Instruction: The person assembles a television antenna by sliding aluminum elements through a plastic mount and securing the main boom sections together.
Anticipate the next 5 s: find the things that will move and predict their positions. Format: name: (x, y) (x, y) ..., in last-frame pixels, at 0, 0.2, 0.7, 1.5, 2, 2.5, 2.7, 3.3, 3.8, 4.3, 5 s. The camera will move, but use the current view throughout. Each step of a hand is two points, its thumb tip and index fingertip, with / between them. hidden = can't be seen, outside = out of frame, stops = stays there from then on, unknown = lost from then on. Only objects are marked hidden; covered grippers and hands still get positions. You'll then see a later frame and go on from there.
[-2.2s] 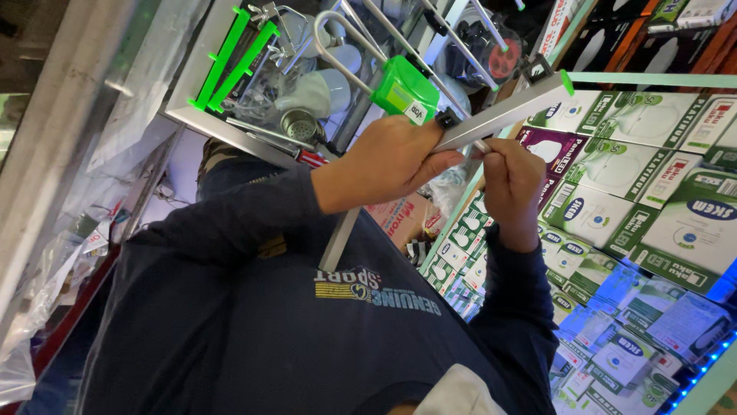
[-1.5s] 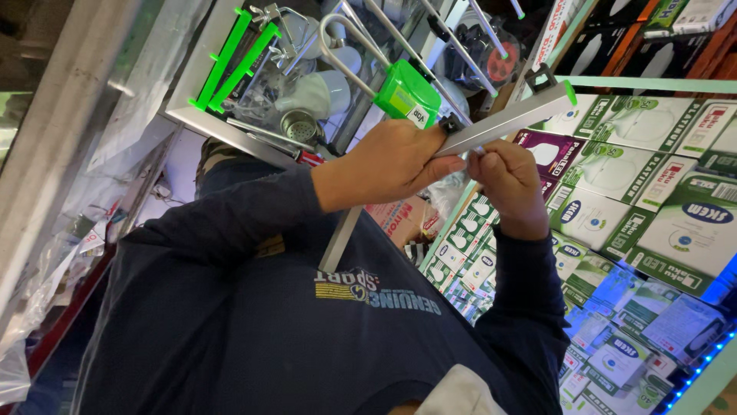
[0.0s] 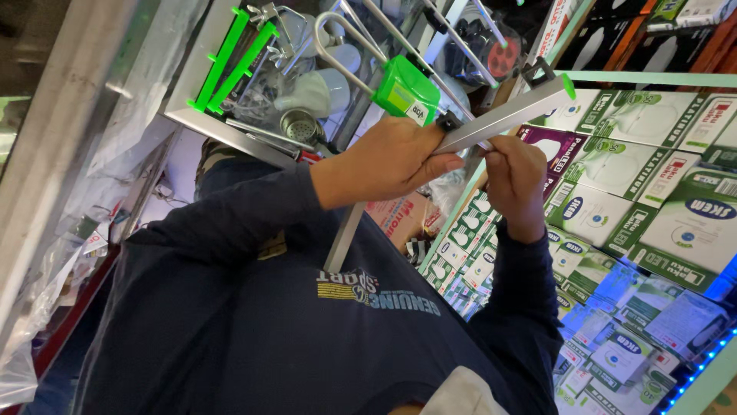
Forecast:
aluminum TV antenna with green plastic mounts: (410, 92) (409, 91) (411, 78) (430, 81) (464, 97) (517, 106) (504, 125) (490, 128) (467, 97) (406, 106) (372, 116)
thin aluminum rod: (484, 145) (483, 143) (487, 132) (489, 148) (514, 111) (589, 104) (578, 182) (568, 199) (539, 175) (484, 169) (458, 166)
left hand: (458, 166)/(438, 145) (458, 165)/(439, 146) (458, 151)/(437, 135) (436, 139)/(419, 137) (465, 148)/(459, 142) (434, 129)/(443, 87) (333, 85)/(344, 77) (338, 24)/(417, 64) (435, 196)/(427, 165) (397, 154)/(407, 152) (363, 151)/(367, 146)
right hand: (492, 148)/(487, 144) (492, 147)/(483, 148) (500, 140)/(496, 140) (483, 166)/(489, 151) (482, 128)/(519, 109) (583, 108)/(581, 120) (588, 176)/(575, 174) (586, 209)/(577, 191) (533, 168)/(523, 152) (471, 162)/(462, 149) (464, 200)/(465, 174)

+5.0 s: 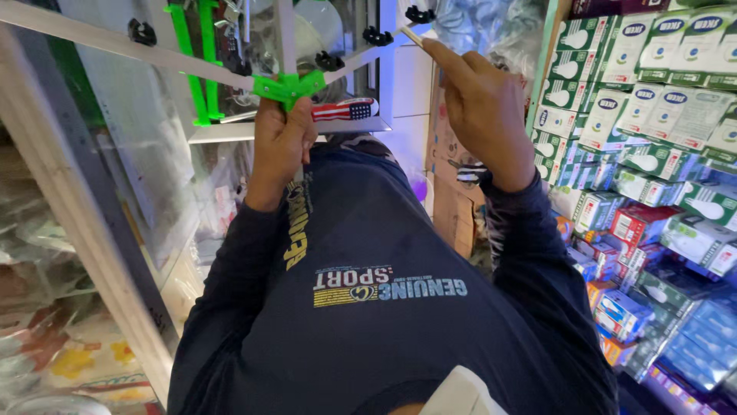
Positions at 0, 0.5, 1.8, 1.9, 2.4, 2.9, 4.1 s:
aluminum TV antenna with green plastic mounts: (287, 48) (285, 53) (293, 60) (295, 60) (294, 62) (294, 64) (309, 68)
thin aluminum rod: (417, 39) (389, 43) (378, 53) (378, 52) (376, 55) (378, 57) (388, 64)
left hand: (303, 97)/(309, 84) (300, 97)/(301, 86) (307, 101)/(305, 87) (307, 101)/(307, 86) (310, 106)/(308, 91) (308, 106)/(308, 94) (319, 113)/(317, 99)
right hand: (451, 77)/(430, 45) (426, 66)/(401, 44) (410, 68)/(384, 51) (411, 68)/(383, 50) (415, 81)/(385, 54) (403, 67)/(391, 49) (413, 76)/(411, 63)

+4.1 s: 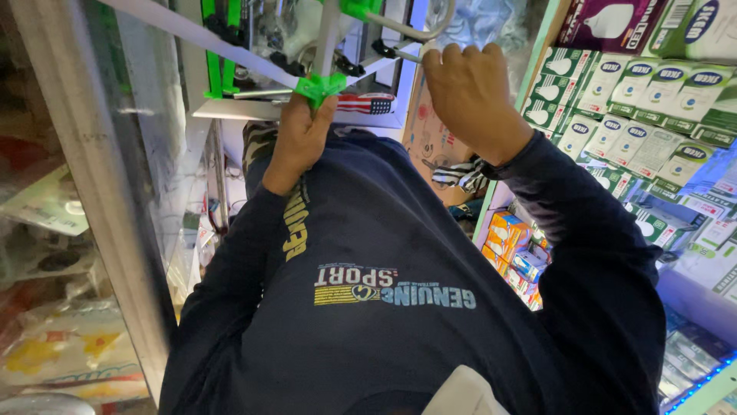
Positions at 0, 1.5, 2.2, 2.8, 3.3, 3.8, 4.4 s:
aluminum TV antenna with green plastic mounts: (326, 48) (325, 53) (325, 44) (318, 41) (304, 33) (302, 44) (304, 26)
thin aluminum rod: (411, 58) (404, 48) (405, 48) (401, 49) (400, 33) stops
screwdriver with American flag handle: (349, 103) (349, 103) (349, 103) (349, 103) (349, 103) (384, 96) (385, 118)
left hand: (331, 99)/(329, 83) (333, 101)/(330, 88) (306, 80)/(315, 62) (351, 76)/(339, 54) (352, 62)/(345, 57) (386, 97)/(370, 71) (380, 115)/(382, 94)
right hand: (435, 74)/(435, 60) (413, 47)/(413, 45) (414, 53)/(420, 51) (410, 59)/(410, 43) (419, 50)/(410, 31) (417, 45)/(416, 32) (410, 34)/(408, 21)

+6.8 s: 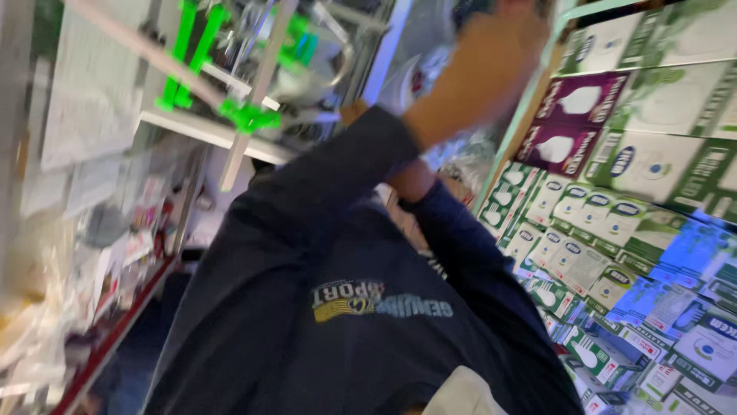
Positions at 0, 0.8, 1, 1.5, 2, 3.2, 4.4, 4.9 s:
aluminum TV antenna with green plastic mounts: (268, 67) (268, 84) (259, 84) (246, 88) (255, 87) (256, 88) (248, 87) (237, 85)
thin aluminum rod: hidden (327, 109) (324, 105) (323, 109) (318, 106) (319, 111) (319, 121) (312, 114)
right hand: (351, 138)/(350, 116) (340, 128)/(343, 119) (336, 125)/(340, 115) (329, 116)/(336, 119) (340, 130)/(334, 105) (337, 132)/(338, 118) (321, 126)/(316, 136) (318, 133)/(309, 139)

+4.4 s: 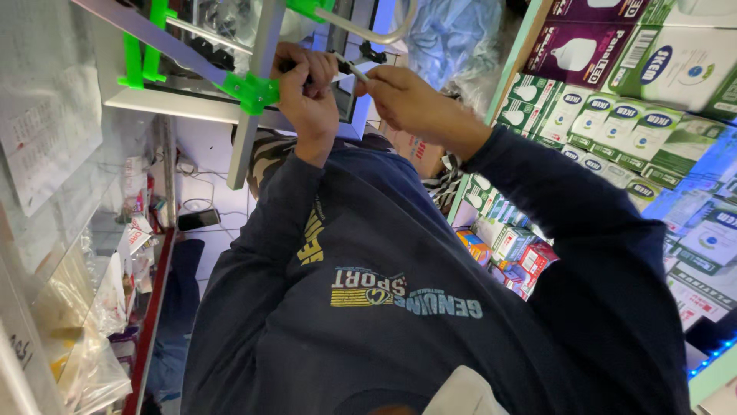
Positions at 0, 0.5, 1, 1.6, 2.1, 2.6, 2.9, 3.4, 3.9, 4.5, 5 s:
aluminum TV antenna with green plastic mounts: (265, 46) (254, 48) (249, 47) (255, 51) (263, 52) (257, 49) (258, 49) (226, 19) (216, 30) (215, 62) (216, 60)
thin aluminum rod: (360, 75) (349, 67) (371, 81) (361, 77) (362, 80) (351, 77) (421, 36) (428, 43) (413, 30) (343, 76) (325, 78)
left hand: (304, 65)/(302, 64) (297, 65)/(295, 63) (294, 65)/(292, 62) (296, 66)/(295, 61) (302, 67)/(299, 63) (298, 67)/(297, 65) (299, 70)/(298, 68) (297, 58)/(305, 59) (251, 60)/(280, 72) (257, 88)/(261, 91) (257, 86)/(260, 87)
right hand: (366, 83)/(358, 96) (360, 91)/(348, 100) (387, 95)/(383, 80) (385, 101)/(380, 83) (369, 93)/(369, 92) (364, 100)/(356, 107) (401, 59)/(398, 50) (400, 69)/(386, 45) (428, 58)/(418, 39) (377, 92)/(372, 76) (355, 104)/(354, 88)

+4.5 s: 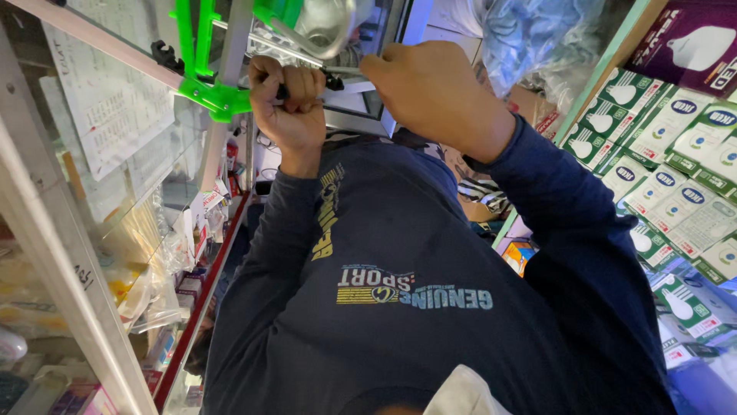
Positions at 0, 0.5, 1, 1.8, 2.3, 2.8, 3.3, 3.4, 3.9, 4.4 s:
aluminum TV antenna with green plastic mounts: (235, 52) (240, 50) (247, 47) (258, 45) (260, 49) (262, 50) (267, 50) (267, 50) (263, 54) (259, 56)
thin aluminum rod: (348, 70) (337, 71) (329, 71) (341, 68) (341, 72) stops
left hand: (271, 78)/(277, 80) (275, 75)/(279, 76) (283, 78)/(283, 79) (290, 74)/(282, 63) (293, 74)/(282, 68) (296, 76)/(289, 75) (299, 78)/(289, 72) (300, 79)/(289, 73) (296, 80)/(287, 75) (295, 79)/(288, 80)
right hand: (382, 88)/(377, 72) (366, 99)/(365, 83) (363, 100)/(361, 89) (378, 90)/(365, 63) (373, 96)/(374, 85) (361, 94)/(356, 78) (369, 98)/(364, 84) (369, 99)/(362, 82) (364, 87)/(363, 76) (372, 96)/(368, 82)

